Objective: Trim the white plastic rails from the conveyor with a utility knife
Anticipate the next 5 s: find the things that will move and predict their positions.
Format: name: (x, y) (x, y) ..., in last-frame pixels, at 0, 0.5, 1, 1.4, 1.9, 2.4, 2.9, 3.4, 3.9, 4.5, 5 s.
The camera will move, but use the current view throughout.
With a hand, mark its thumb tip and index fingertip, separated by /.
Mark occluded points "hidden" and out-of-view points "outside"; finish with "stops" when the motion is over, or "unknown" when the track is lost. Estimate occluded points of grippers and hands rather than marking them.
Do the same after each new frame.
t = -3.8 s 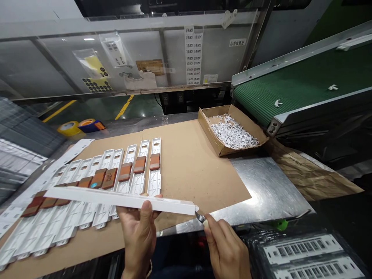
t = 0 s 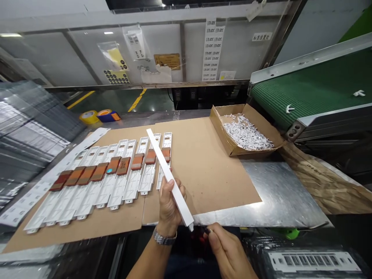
white plastic rail: (168, 176) (167, 174) (168, 175) (167, 172) (162, 178) (150, 179) (144, 179) (150, 181) (188, 188) (203, 192) (201, 181)
utility knife: (209, 231) (202, 231) (199, 230) (197, 242) (215, 217) (205, 215) (204, 215) (211, 210) (229, 201) (222, 176) (212, 170)
left hand: (176, 179)/(172, 171) (177, 179)/(172, 176) (177, 180)/(172, 178) (175, 176)/(169, 168) (176, 182)/(164, 172) (176, 186)/(153, 179) (178, 187)/(150, 179) (175, 186)/(151, 178) (189, 199)/(185, 181) (195, 201)/(196, 183) (196, 180)/(197, 172)
right hand: (209, 233)/(208, 248) (203, 227)/(208, 246) (200, 228)/(208, 249) (202, 235)/(204, 256) (216, 223)/(208, 209) (207, 223)/(204, 210) (206, 223)/(204, 209) (212, 217)/(209, 206) (229, 207)/(226, 195) (224, 178)/(221, 173) (214, 171)/(212, 170)

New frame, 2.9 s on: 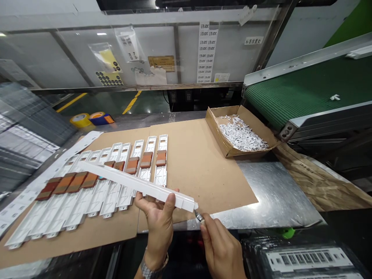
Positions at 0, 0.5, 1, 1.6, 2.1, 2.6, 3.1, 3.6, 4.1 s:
white plastic rail: (138, 185) (144, 187) (185, 192) (200, 195) (197, 184) (196, 180) (200, 189) stops
utility knife: (201, 220) (208, 214) (226, 203) (219, 178) (209, 172) (207, 178) (207, 163) (205, 166) (205, 167)
left hand: (173, 192)/(145, 184) (171, 192)/(146, 184) (186, 204)/(181, 185) (193, 205)/(193, 186) (193, 183)/(193, 175) (187, 171)/(189, 175) (203, 187)/(201, 176) (204, 188)/(201, 180) (203, 186)/(202, 180)
right hand: (203, 228)/(201, 214) (210, 221)/(206, 210) (226, 210)/(223, 197) (221, 180)/(217, 175) (210, 173)/(209, 173) (209, 178)/(209, 180) (208, 163)/(208, 164) (206, 163)/(210, 169) (206, 164)/(210, 170)

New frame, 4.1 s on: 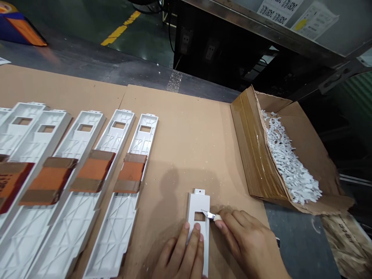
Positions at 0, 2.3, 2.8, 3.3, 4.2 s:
white plastic rail: (198, 263) (198, 268) outside (180, 272) (182, 269)
utility knife: (217, 219) (247, 209) (244, 234) (241, 259) (196, 235)
left hand: (206, 269)/(203, 238) (203, 266)/(214, 246) outside/(211, 274) outside/(183, 261) outside/(184, 265)
right hand: (223, 220)/(224, 225) (244, 208)/(242, 208) unknown

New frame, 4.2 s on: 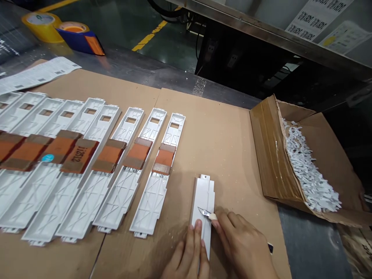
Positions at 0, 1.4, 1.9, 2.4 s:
utility knife: (215, 219) (223, 198) (210, 176) (205, 177)
right hand: (217, 221)/(217, 216) (218, 199)/(221, 202) (209, 184)/(212, 191) (205, 216)/(209, 211)

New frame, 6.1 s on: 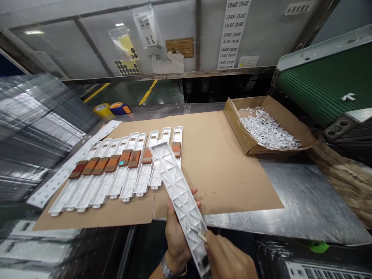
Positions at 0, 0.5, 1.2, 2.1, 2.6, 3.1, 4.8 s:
white plastic rail: (181, 201) (200, 253) (197, 266) (192, 270) (192, 269) (192, 258) hidden
utility knife: (203, 238) (223, 244) (217, 241) (216, 243) (214, 242) (212, 233) (221, 176)
left hand: (174, 197)/(189, 190) (209, 226)/(229, 250) (212, 235)/(231, 277) (209, 237)/(229, 278) (204, 236)/outside (203, 226)/(223, 254) unknown
right hand: (215, 245)/(205, 233) (225, 232)/(229, 241) (221, 233)/(224, 241) (218, 237)/(223, 244) (216, 237)/(221, 246) (216, 232)/(216, 232) (190, 154)/(187, 152)

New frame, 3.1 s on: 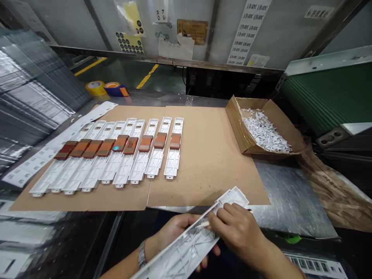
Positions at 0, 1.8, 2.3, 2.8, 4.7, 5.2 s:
white plastic rail: (189, 244) hidden (45, 197) hidden (46, 178) outside
utility knife: (208, 223) (220, 171) hidden hidden hidden hidden
dark red taped weight block: (66, 150) (66, 150) (66, 150) (65, 150) (59, 129) (65, 145)
right hand: (213, 222)/(213, 222) (191, 147)/(188, 144) (86, 151)/(87, 148) (63, 153)/(68, 143) (44, 133)/(54, 131) unknown

